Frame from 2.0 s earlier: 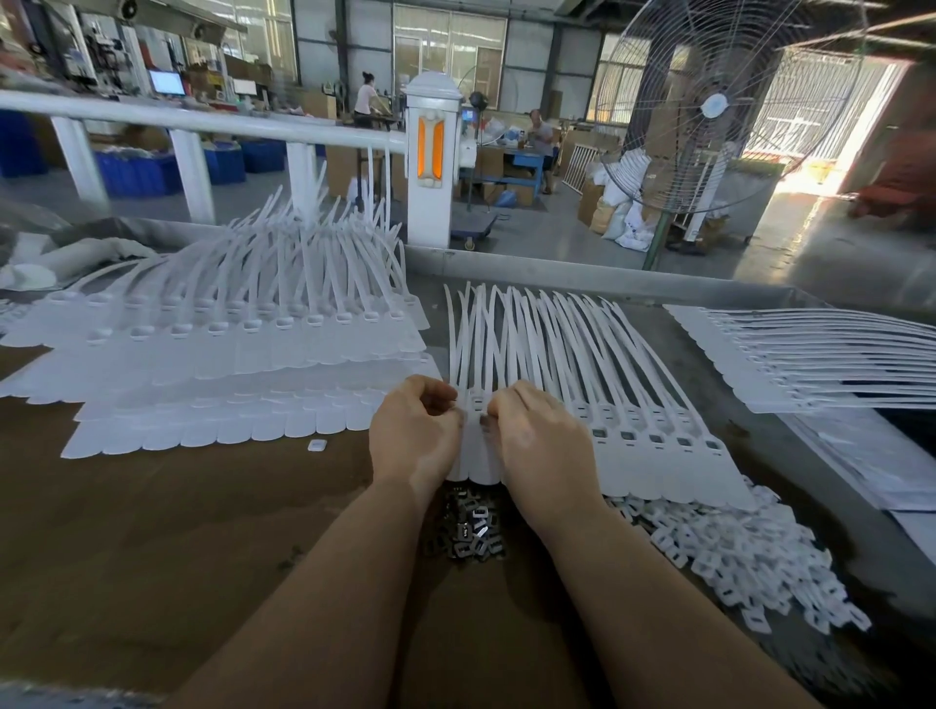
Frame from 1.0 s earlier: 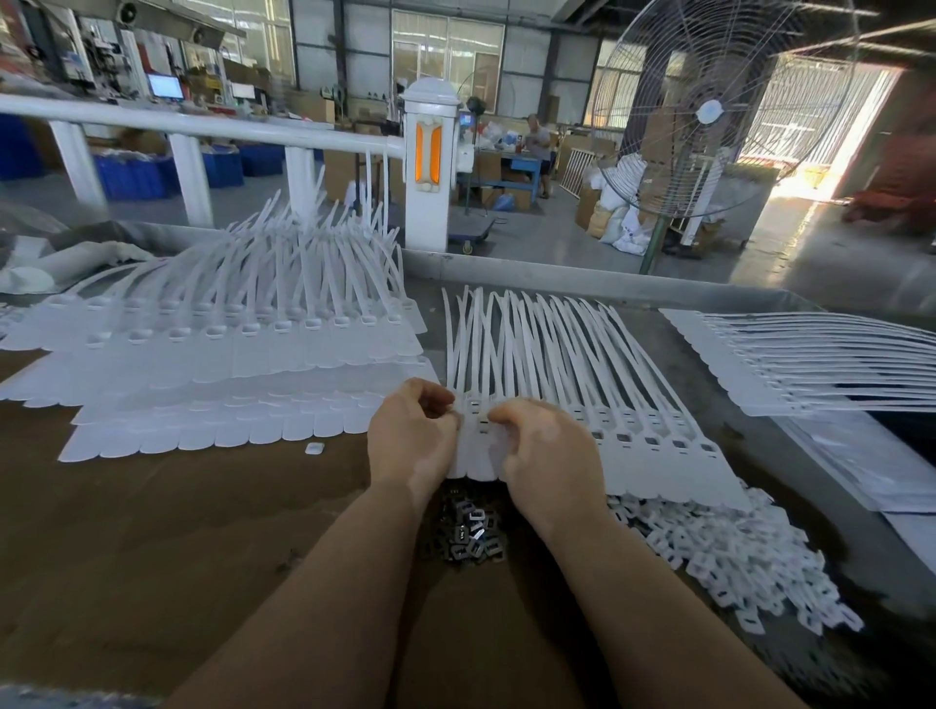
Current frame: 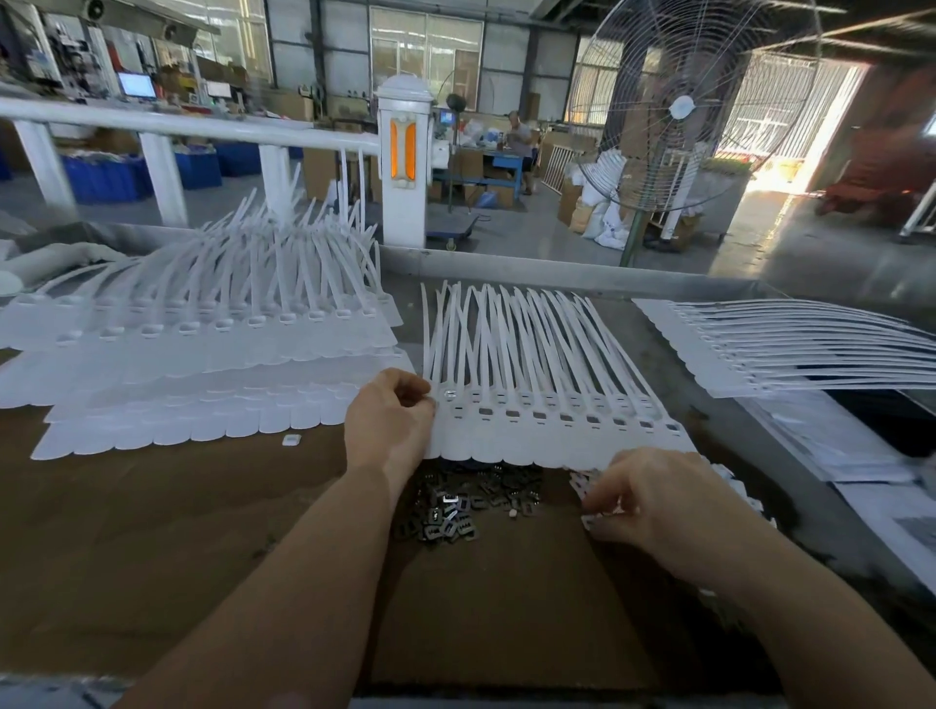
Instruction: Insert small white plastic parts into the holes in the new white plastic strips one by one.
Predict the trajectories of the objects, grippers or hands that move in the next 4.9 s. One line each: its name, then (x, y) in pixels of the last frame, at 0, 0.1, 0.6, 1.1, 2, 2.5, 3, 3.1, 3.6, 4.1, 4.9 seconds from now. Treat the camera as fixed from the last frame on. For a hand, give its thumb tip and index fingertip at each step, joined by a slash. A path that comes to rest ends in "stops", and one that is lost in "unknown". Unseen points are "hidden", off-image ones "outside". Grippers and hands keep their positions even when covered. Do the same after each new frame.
small white plastic insert: (589, 520) (586, 518) (527, 409) (487, 402) (487, 409) stops
small white plastic insert: hidden hidden hidden hidden hidden hidden hidden hidden (578, 488) (565, 447) (513, 407)
right hand: (565, 517)/(561, 504) (563, 514)/(558, 502) (527, 407)/(520, 403) (500, 392)/(484, 395) (491, 397)/(483, 408) (484, 408)/(477, 407) (505, 393)/(489, 390) (524, 399)/(510, 391) (581, 485)/(557, 478) (559, 448)/(559, 444) (517, 399)/(506, 404)

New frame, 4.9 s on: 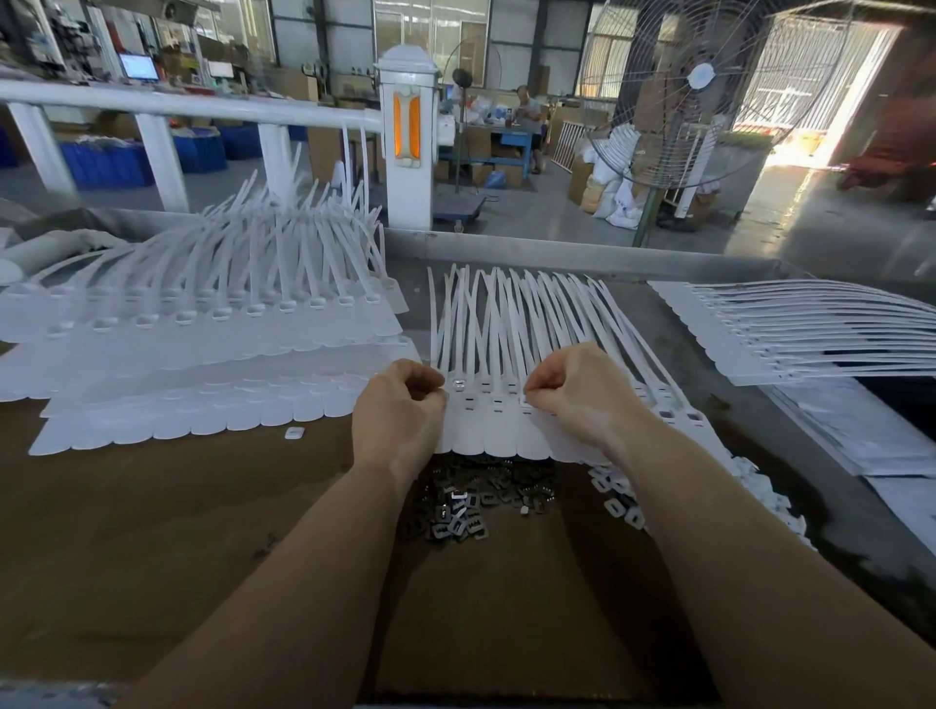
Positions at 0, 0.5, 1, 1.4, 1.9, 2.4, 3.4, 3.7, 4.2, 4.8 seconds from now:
small white plastic insert: hidden hidden hidden hidden hidden (604, 493) (545, 395) (554, 393) (560, 398) (555, 405)
left hand: (440, 384)/(442, 377) (440, 384)/(442, 377) (440, 386)/(442, 377) (441, 387)/(443, 379) (441, 384)/(443, 379) (441, 383)/(443, 377) (444, 378)/(445, 371) (465, 394)/(453, 372) stops
right hand: (529, 389)/(518, 394) (552, 395)/(527, 398) (559, 418)/(522, 403) (559, 418)/(524, 407) (620, 452)/(601, 451) (588, 477)/(583, 473) (552, 392)/(543, 384) (558, 389)/(551, 383) (570, 384)/(558, 389) (562, 396)/(552, 400)

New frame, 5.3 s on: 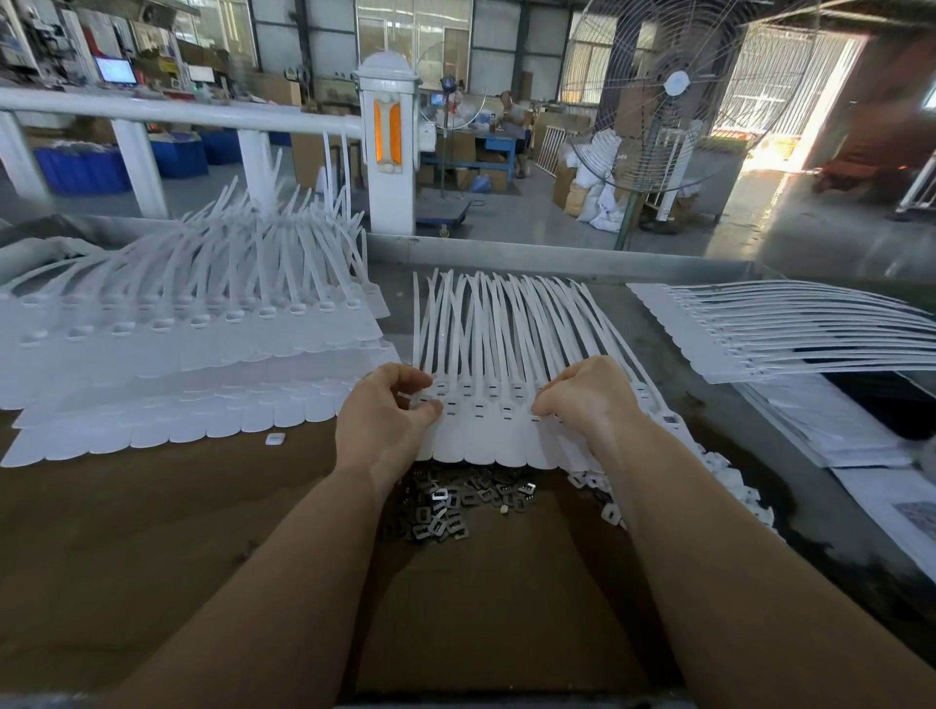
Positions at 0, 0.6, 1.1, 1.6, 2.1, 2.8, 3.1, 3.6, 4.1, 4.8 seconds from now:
small white plastic insert: hidden hidden (599, 506) (581, 407) (562, 396) (559, 407) stops
right hand: (541, 413)/(546, 399) (575, 433)/(560, 423) (596, 496)/(586, 487) (592, 407)/(574, 401) (585, 396)/(559, 389) (581, 402)/(554, 389) (581, 411)/(553, 392) (585, 422)/(556, 396) (587, 426)/(559, 399) (599, 512)/(605, 510)

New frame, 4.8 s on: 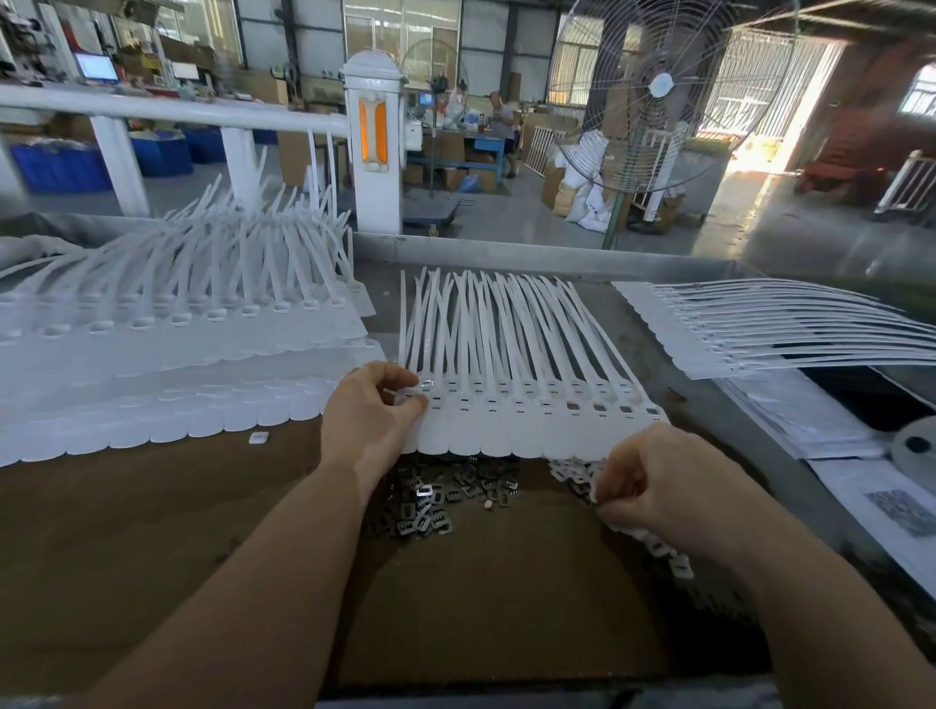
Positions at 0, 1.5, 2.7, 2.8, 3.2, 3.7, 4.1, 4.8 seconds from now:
small white plastic insert: (595, 500) (572, 398) stops
small white plastic insert: hidden hidden hidden hidden (620, 475) (603, 416) (609, 419) (598, 401)
right hand: (583, 507)/(588, 505) (576, 388)/(566, 392) (602, 430)/(592, 421) (609, 454)/(600, 453) (630, 462)/(612, 467) (618, 419)/(598, 406) (608, 416)/(602, 420) (616, 395)/(596, 394)

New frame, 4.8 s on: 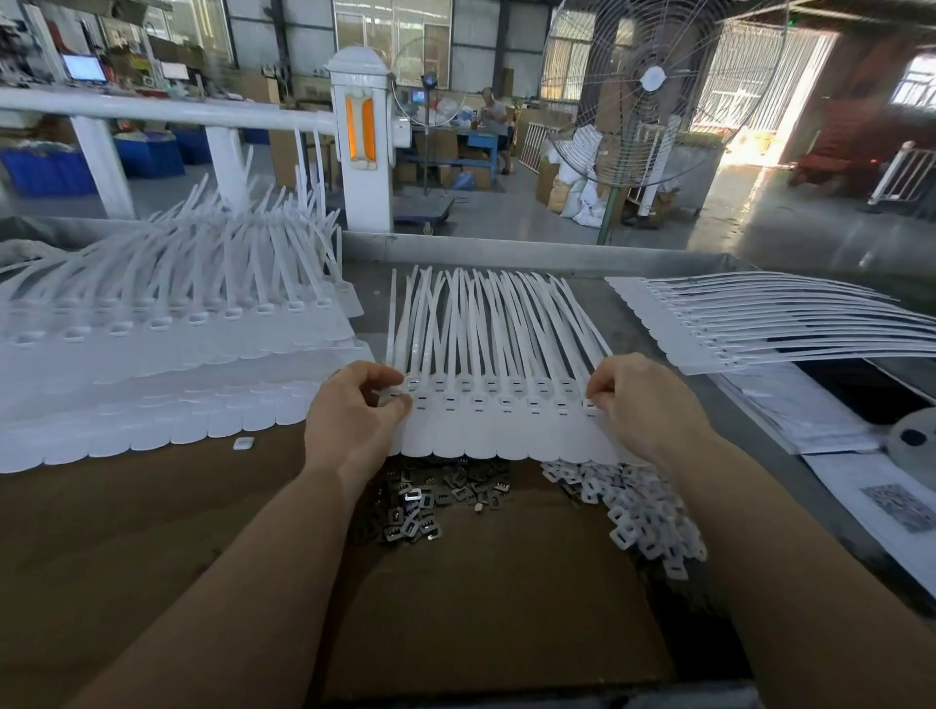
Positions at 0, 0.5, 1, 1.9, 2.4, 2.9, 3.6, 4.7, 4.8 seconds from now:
small white plastic insert: hidden hidden hidden hidden hidden hidden (592, 487) (609, 452) (614, 448)
right hand: (608, 393)/(588, 393) (602, 403)/(583, 404) (599, 424)/(586, 421) (633, 391)/(618, 387) (640, 405)/(614, 398) (622, 412)/(608, 404) (585, 468)/(591, 465) (611, 435)/(603, 441) (619, 428)/(609, 432)

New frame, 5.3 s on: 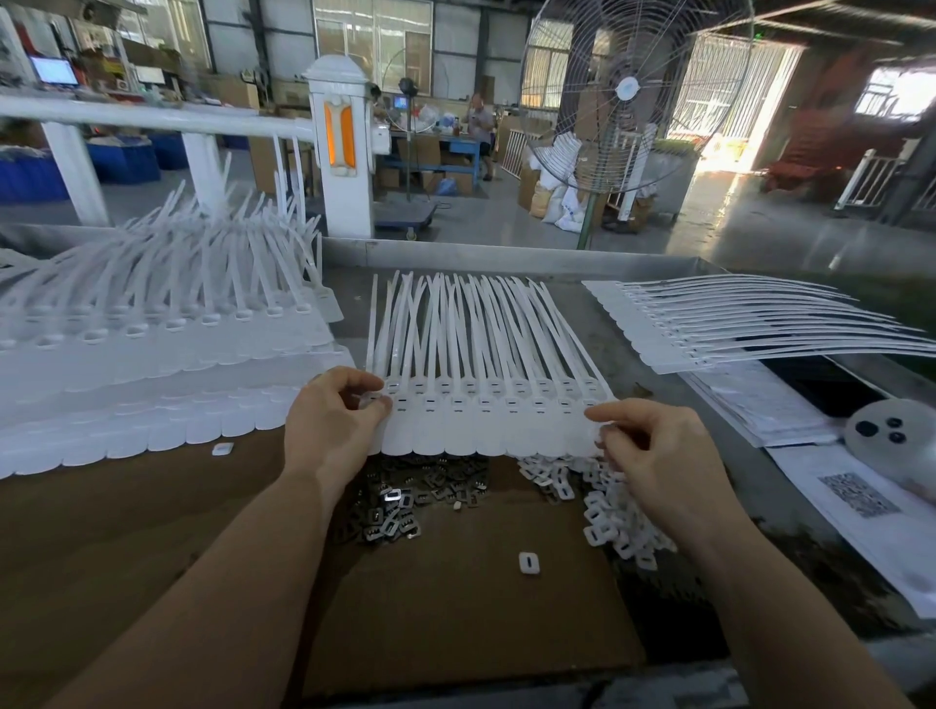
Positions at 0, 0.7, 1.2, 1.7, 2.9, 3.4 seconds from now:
small white plastic insert: (601, 431) (618, 401) stops
right hand: (605, 424)/(583, 413) (631, 390)/(612, 388) (625, 397)/(611, 392) (621, 413)/(611, 407) (612, 412)/(608, 399) (637, 394)/(613, 386)

